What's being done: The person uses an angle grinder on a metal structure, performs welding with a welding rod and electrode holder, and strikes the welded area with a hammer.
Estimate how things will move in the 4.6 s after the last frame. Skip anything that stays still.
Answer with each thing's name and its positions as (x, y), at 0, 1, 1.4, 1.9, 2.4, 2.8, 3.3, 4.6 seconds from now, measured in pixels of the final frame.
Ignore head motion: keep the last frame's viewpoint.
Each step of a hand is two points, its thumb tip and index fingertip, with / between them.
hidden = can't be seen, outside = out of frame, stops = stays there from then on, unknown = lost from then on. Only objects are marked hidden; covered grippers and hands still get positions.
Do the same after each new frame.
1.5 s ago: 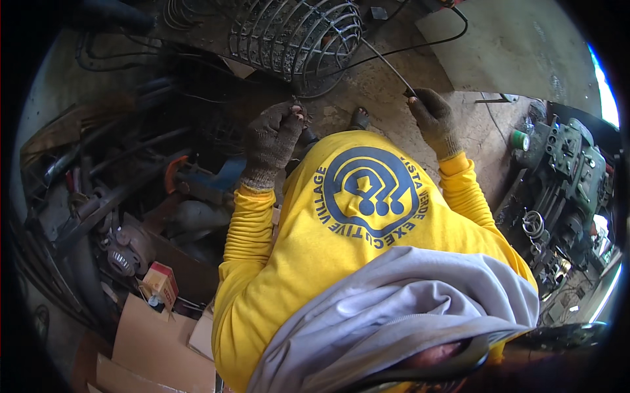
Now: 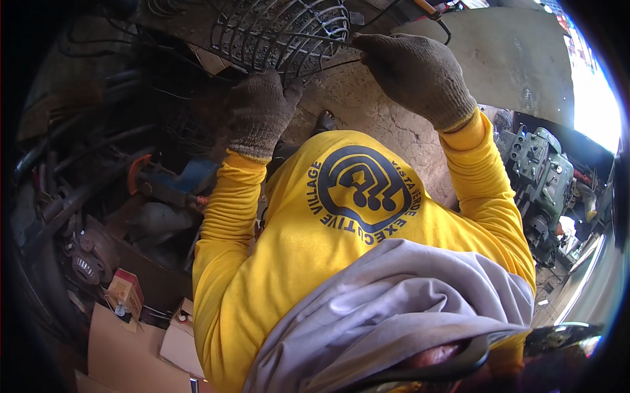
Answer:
thin metal rod: (320, 38) (370, 53) (433, 15) (352, 32) (370, 16) outside (486, 21) (309, 65)
welding electrode holder with electrode: hidden hidden hidden hidden hidden outside outside (226, 290)
left hand: (301, 82)/(271, 85) (283, 98)/(256, 97) (260, 125)/(235, 128) (346, 93)/(326, 82) (396, 69)/(374, 58) outside outside (224, 249)/(217, 231)
right hand: (371, 56)/(360, 44) (393, 91)/(391, 82) (441, 42)/(433, 34) (391, 46)/(378, 37) (412, 46)/(398, 38) (486, 22)/(477, 13) (486, 40)/(480, 34) (361, 110)/(341, 116)

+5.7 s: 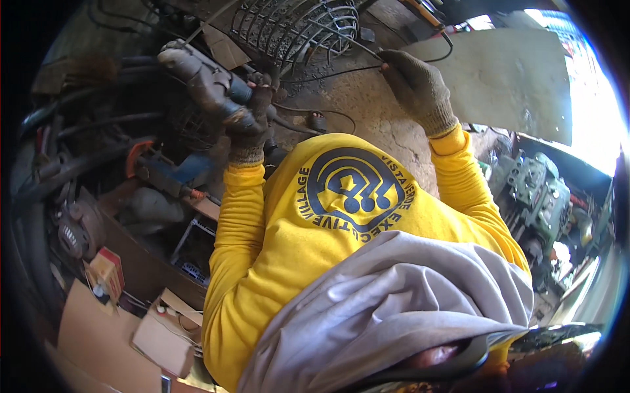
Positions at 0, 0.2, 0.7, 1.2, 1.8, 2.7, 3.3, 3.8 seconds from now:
thin metal rod: (345, 37) (352, 29) (338, 25) (304, 35) (325, 36) (342, 29) (352, 32) (376, 33)
welding electrode holder with electrode: (209, 84) (251, 56) (272, 53) (264, 79) (289, 74) (253, 75) (258, 68) (258, 82)
left hand: (269, 99)/(264, 82) (296, 81)/(287, 69) (306, 74)/(290, 59) (291, 88)/(278, 79) (288, 81)/(274, 80) (290, 89)/(285, 79) (293, 91)/(288, 78) (286, 113)/(289, 104)
right hand: (386, 68)/(385, 53) (391, 57)/(386, 44) (380, 43)/(366, 32) (357, 52)/(336, 35) (363, 62)/(347, 42) (381, 59)/(370, 41) (388, 64)/(378, 46) (405, 66)/(398, 49)

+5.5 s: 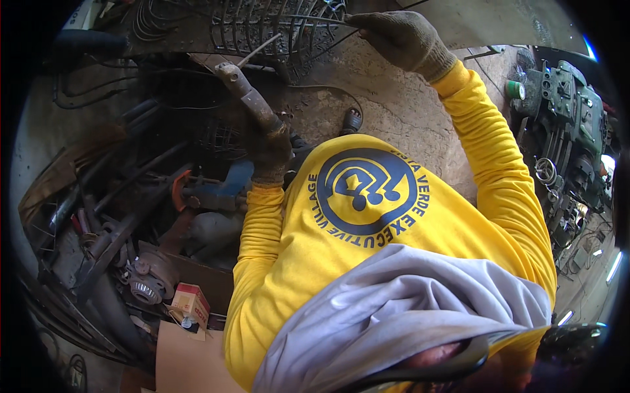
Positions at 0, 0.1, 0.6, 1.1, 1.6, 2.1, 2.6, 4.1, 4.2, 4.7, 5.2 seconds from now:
thin metal rod: (315, 19) (313, 19) (308, 23) (280, 55) (222, 107) (223, 110) (256, 53) (240, 85) (234, 99) (226, 113) (256, 70)
welding electrode holder with electrode: (251, 98) (253, 99) (246, 103) (185, 164) (179, 227) (188, 226) (211, 151) (199, 181) (197, 190) (195, 202) (216, 160)
left hand: (282, 119)/(269, 117) (280, 120)/(269, 118) (281, 120)/(259, 112) (233, 159)/(228, 145) (215, 202)/(207, 192) (223, 199)/(214, 191) (253, 148)/(237, 144) (240, 168)/(233, 158) (239, 175)/(232, 166) (241, 179)/(235, 171) (259, 157)/(247, 155)
right hand: (362, 33)/(348, 23) (359, 33)/(345, 23) (356, 36)/(343, 23) (327, 78)/(315, 59) (279, 138)/(256, 108) (273, 142)/(258, 109) (309, 63)/(291, 50) (300, 104)/(278, 82) (293, 119)/(269, 95) (284, 136)/(262, 105) (311, 86)/(291, 68)

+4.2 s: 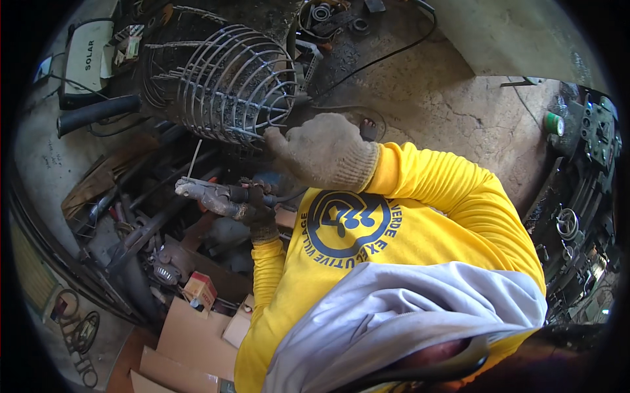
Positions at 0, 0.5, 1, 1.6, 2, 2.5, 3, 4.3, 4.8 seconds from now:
thin metal rod: (246, 133) (239, 143) (265, 108) (282, 85) (288, 86) (295, 83) hidden (271, 91) (273, 90)
welding electrode holder with electrode: (219, 196) (215, 207) (238, 173) (257, 135) (262, 125) (260, 126) (251, 124) (254, 106) (238, 143)
left hand: (257, 188)/(252, 179) (257, 193)/(253, 185) (276, 175)/(265, 172) (275, 157)/(268, 150) (278, 153)/(274, 143) (273, 152)/(275, 140) (266, 138)/(285, 130) (264, 130)/(273, 120) (261, 146)/(265, 136)
right hand: (296, 153)/(276, 130) (287, 167)/(271, 138) (311, 125)/(294, 108) (330, 98)/(313, 88) (338, 96)/(313, 86) (342, 94)/(320, 85) (345, 88)/(322, 81) (321, 101)/(299, 89) (321, 99)/(300, 87)

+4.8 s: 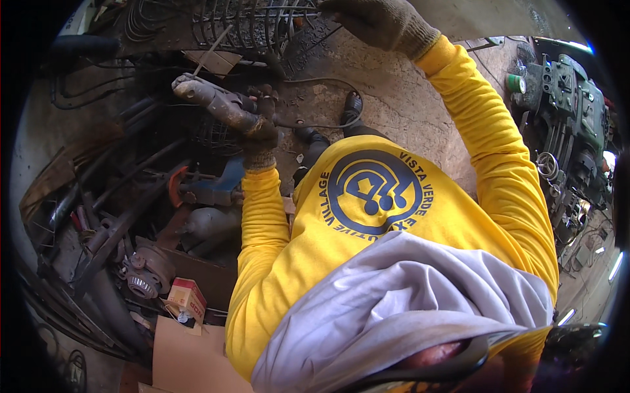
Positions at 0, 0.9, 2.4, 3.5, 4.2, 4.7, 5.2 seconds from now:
thin metal rod: (293, 8) (309, 16) hidden hidden hidden (305, 16) hidden
welding electrode holder with electrode: (219, 102) (249, 81) (239, 81) (252, 71) (245, 77) (249, 73) (255, 73)
left hand: (246, 102)/(249, 93) (274, 102)/(258, 94) (272, 99)/(269, 90) (261, 103)/(259, 98) (250, 101)/(255, 97) (277, 99)/(251, 89) (273, 107)/(255, 100)
right hand: (345, 19)/(325, 6) (354, 18)/(333, 7) (356, 16)/(336, 6) (358, 21)/(339, 8) (355, 17)/(339, 6) (349, 16)/(331, 4) (359, 18)/(339, 4)

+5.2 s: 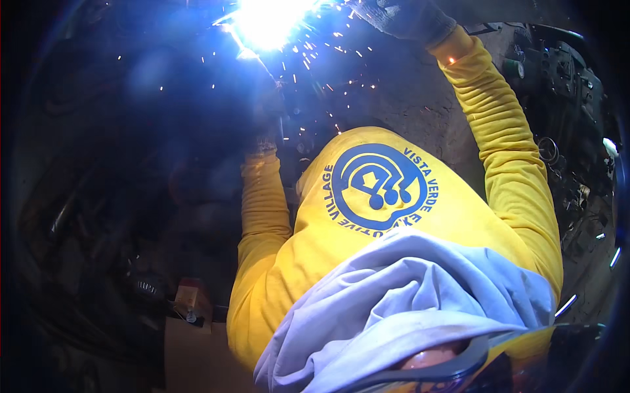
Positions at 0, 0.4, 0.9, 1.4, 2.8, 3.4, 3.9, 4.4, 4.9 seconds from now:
thin metal rod: hidden hidden hidden hidden hidden hidden (262, 137) (268, 151) (248, 153)
welding electrode holder with electrode: (253, 65) (254, 67) (241, 65) (246, 63) (212, 96) (204, 98) (187, 176) (191, 197) (173, 163)
metal-handled hammer: hidden hidden hidden hidden hidden hidden hidden outside (318, 105)
left hand: (274, 98)/(254, 92) (271, 96)/(255, 92) (270, 94)/(257, 93) (266, 87)/(264, 89) (259, 103)/(255, 98) (253, 98)/(252, 86) (219, 145)/(209, 136) (228, 172)/(212, 155) (202, 156)/(201, 137)
right hand: (362, 5)/outside (363, 4)/outside (359, 2)/outside (357, 3)/outside outside (304, 101)/(296, 88) outside outside (333, 121)/(328, 99)

